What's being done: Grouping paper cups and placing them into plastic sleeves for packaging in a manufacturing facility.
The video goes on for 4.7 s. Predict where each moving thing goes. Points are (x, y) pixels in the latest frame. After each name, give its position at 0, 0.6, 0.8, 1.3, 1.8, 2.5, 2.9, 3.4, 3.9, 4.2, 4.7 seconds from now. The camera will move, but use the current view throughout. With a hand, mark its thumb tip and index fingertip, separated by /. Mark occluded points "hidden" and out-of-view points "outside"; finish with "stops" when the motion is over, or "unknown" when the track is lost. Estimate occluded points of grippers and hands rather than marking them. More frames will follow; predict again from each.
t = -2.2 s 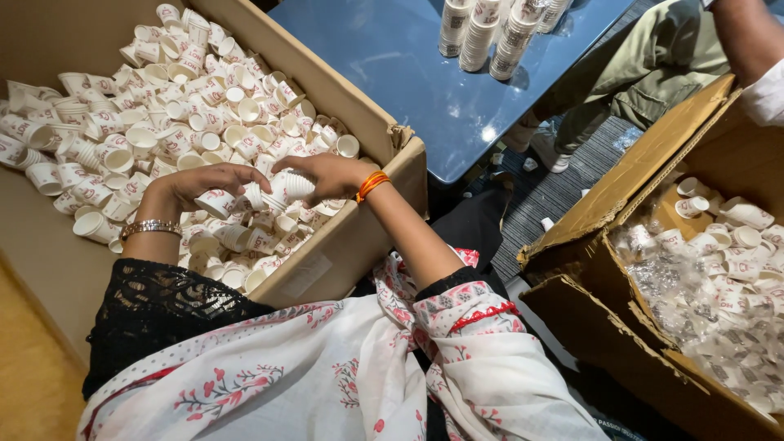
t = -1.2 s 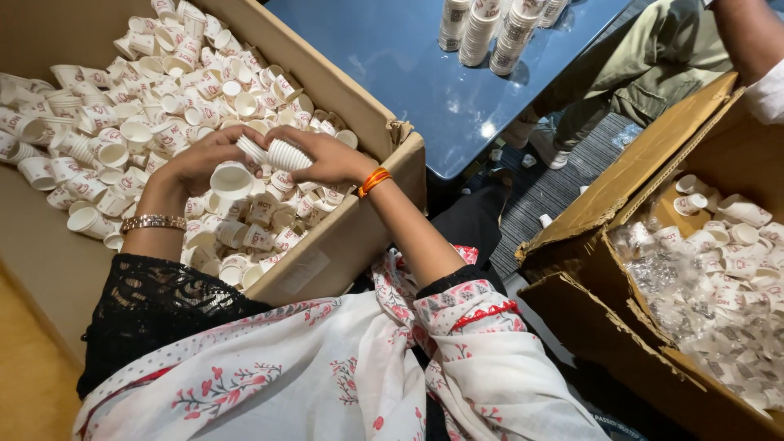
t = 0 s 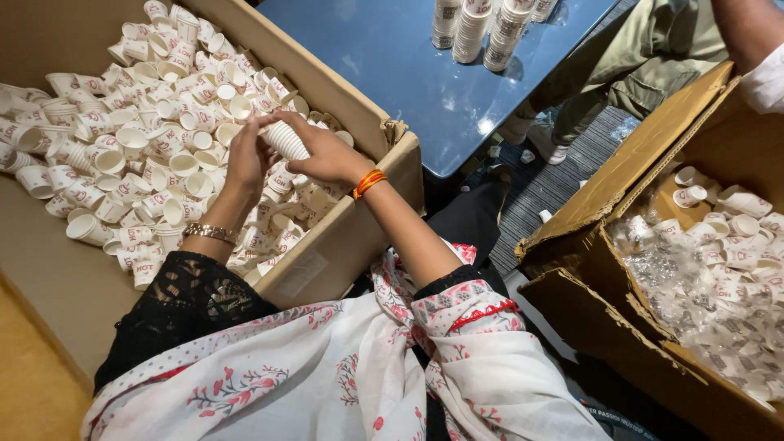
tall stack of paper cups: (287, 140) (290, 144) (291, 147) (289, 138) (285, 119) (282, 136) (265, 119) (267, 117) (277, 150) (276, 146) (268, 135)
bunch of nested paper cups: hidden hidden hidden (244, 167) (178, 110) (207, 118) (150, 103) (204, 96) (226, 139) (230, 137) (198, 112)
left hand: (258, 120)/(280, 127) (273, 219)/(274, 204) (270, 231)/(273, 204) (251, 167)/(244, 154) (167, 105)/(204, 91) (188, 103)/(232, 99) (134, 87)/(191, 88) (194, 93)/(211, 85) (224, 135)/(237, 149) (232, 134)/(246, 153) (193, 95)/(229, 100)
right hand: (289, 168)/(275, 111) (293, 171)/(279, 115) (295, 174)/(281, 120) (294, 162)/(280, 111) (289, 147)/(274, 84) (287, 161)/(271, 106) (282, 149)/(258, 87) (277, 149)/(253, 85) (294, 181)/(249, 127) (286, 174)/(250, 122) (279, 159)/(256, 114)

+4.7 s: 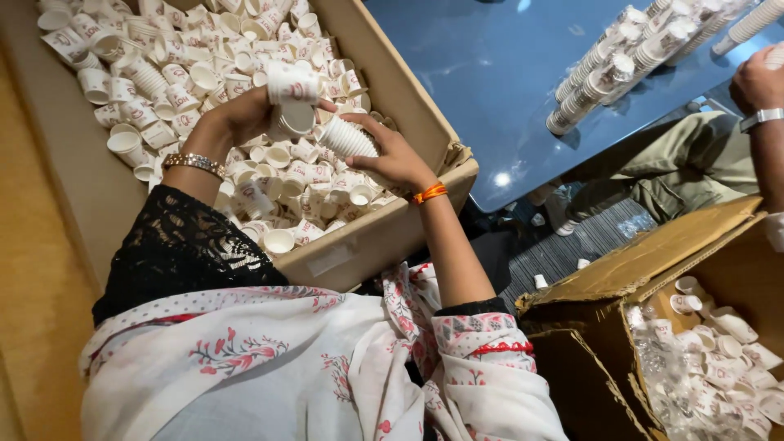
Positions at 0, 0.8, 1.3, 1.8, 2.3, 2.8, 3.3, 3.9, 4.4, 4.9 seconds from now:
tall stack of paper cups: (347, 140) (355, 138) (348, 143) (354, 134) (346, 148) (377, 121) (534, 152) (515, 148) (531, 137) (522, 147)
bunch of nested paper cups: (293, 98) (233, 62) (313, 164) (283, 82) (317, 125) hidden hidden hidden hidden hidden
left hand: (297, 82)/(323, 97) (231, 56)/(260, 59) (335, 142)/(342, 161) (250, 46)/(289, 62) (321, 117)/(335, 121) (324, 110)/(347, 111) (442, 177)/(442, 146) (432, 190)/(437, 169) (544, 143)/(561, 104) unknown
right hand: (348, 164)/(343, 117) (347, 159)/(347, 116) (343, 172)/(335, 114) (348, 161)/(350, 105) (373, 193)/(369, 139) (404, 130)/(438, 107) (491, 149)/(522, 141) (485, 190)/(529, 168) (522, 145)/(538, 122) (517, 145)/(547, 127)

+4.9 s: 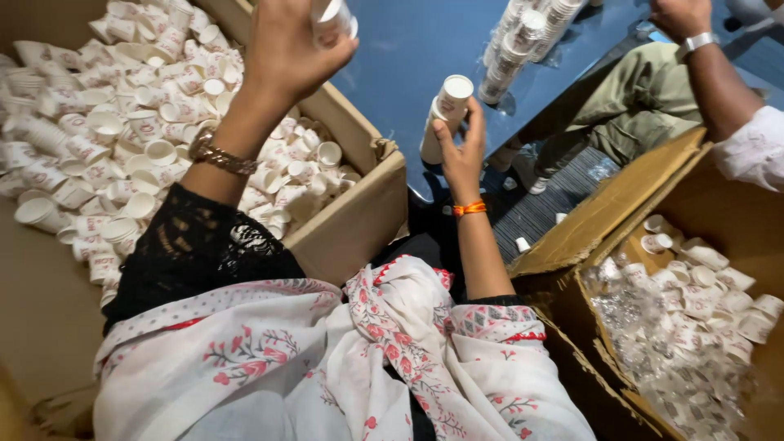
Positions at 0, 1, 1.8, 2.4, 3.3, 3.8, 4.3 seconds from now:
tall stack of paper cups: (446, 120) (430, 133) stops
clear plastic sleeve: hidden hidden (607, 305) (670, 299) (435, 198) (485, 249) (479, 194)
right hand: (438, 119)/(465, 95) (358, 178)/(361, 178) (612, 338)/(592, 328) (710, 328)/(710, 318) (490, 193)/(482, 205) (479, 205)/(469, 205) (459, 139)/(459, 121)

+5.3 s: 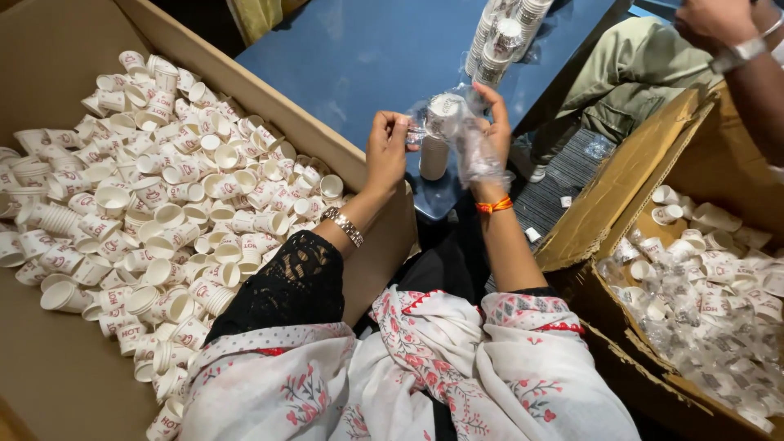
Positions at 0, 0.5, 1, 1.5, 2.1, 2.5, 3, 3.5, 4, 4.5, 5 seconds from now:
tall stack of paper cups: (437, 137) (437, 137) (448, 138) (470, 225) (475, 303) (493, 287) (489, 266) (483, 261) (498, 295) (475, 162) (463, 72)
clear plastic sleeve: (461, 132) (472, 143) (453, 127) (469, 235) (481, 312) (505, 289) (500, 255) (500, 252) (504, 300) (469, 162) (462, 71)
left hand: (405, 118)/(407, 123) (409, 124)/(414, 134) (425, 159)/(420, 158) (468, 146)/(476, 156) (488, 246)/(474, 247) (497, 254)/(488, 241) (487, 249)/(479, 245) (492, 233)/(477, 209) (481, 219)/(482, 234) (440, 178)/(435, 172) (476, 238)/(455, 240)
right hand: (465, 113)/(475, 84) (456, 108)/(447, 113) (457, 153)/(460, 154) (514, 169)/(510, 172) (492, 243)/(487, 247) (507, 223)/(501, 229) (495, 246)/(495, 238) (489, 255)/(494, 220) (484, 276)/(482, 228) (447, 167)/(460, 162) (444, 113)/(483, 105)

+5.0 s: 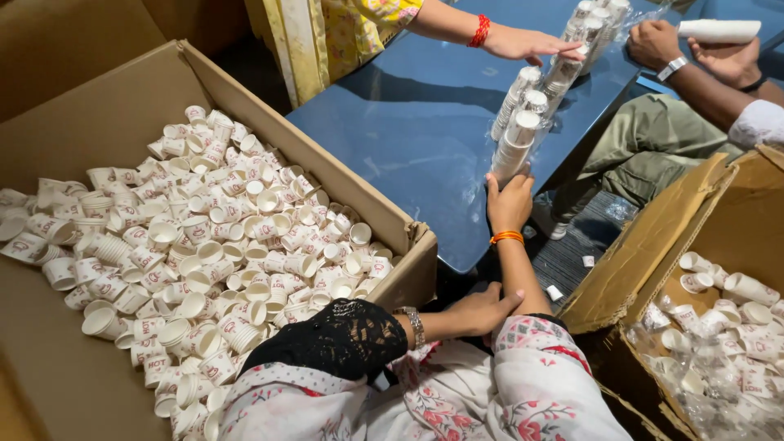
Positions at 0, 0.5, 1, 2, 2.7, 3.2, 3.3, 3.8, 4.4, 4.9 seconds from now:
tall stack of paper cups: (513, 147) (496, 154) stops
clear plastic sleeve: (513, 147) (496, 154) stops
left hand: (521, 293)/(496, 295) (497, 377)/(488, 371) (336, 273)/(328, 250) (314, 222)/(300, 205) (341, 250)/(315, 193) (340, 307)/(329, 292) (345, 299)/(330, 289) (325, 303)/(321, 295) (335, 260)/(331, 250) (353, 312)/(357, 300)
right hand: (486, 176)/(521, 171) (477, 307)/(473, 296) (337, 253)/(329, 248) (319, 251)/(318, 220) (332, 231)/(337, 237) (330, 242)/(341, 204) (327, 246)/(332, 214) (322, 250)/(324, 221) (325, 242)/(331, 210) (322, 246)/(323, 213)

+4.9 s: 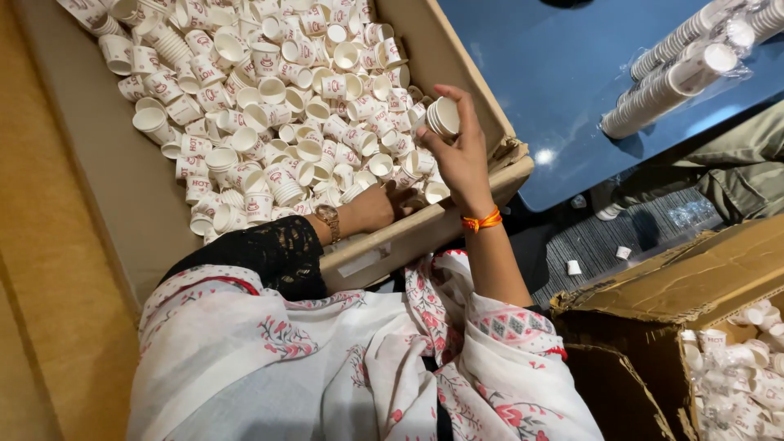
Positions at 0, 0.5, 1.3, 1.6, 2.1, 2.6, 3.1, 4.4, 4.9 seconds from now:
short stack of paper cups: (439, 119) (463, 117) (459, 115) (431, 126) (448, 125) (456, 126) (460, 133) (466, 170) (584, 164)
few nested paper cups: (402, 196) (406, 126) (409, 116) (402, 126) hidden hidden hidden hidden hidden
left hand: (406, 216)/(414, 206) (409, 146)/(419, 113) (395, 86)/(424, 69) (397, 86)/(429, 79) (370, 164)/(384, 146) (437, 149)/(447, 88) (432, 142)/(472, 126) (460, 130)/(467, 122) (405, 198)/(424, 172)
right hand: (419, 132)/(437, 93) (437, 127)/(459, 91) (458, 113)/(485, 86) (439, 130)/(462, 97) (436, 137)/(475, 94) (446, 131)/(483, 99) (452, 147)/(464, 112) (468, 185)/(466, 144) (554, 169)/(601, 163)

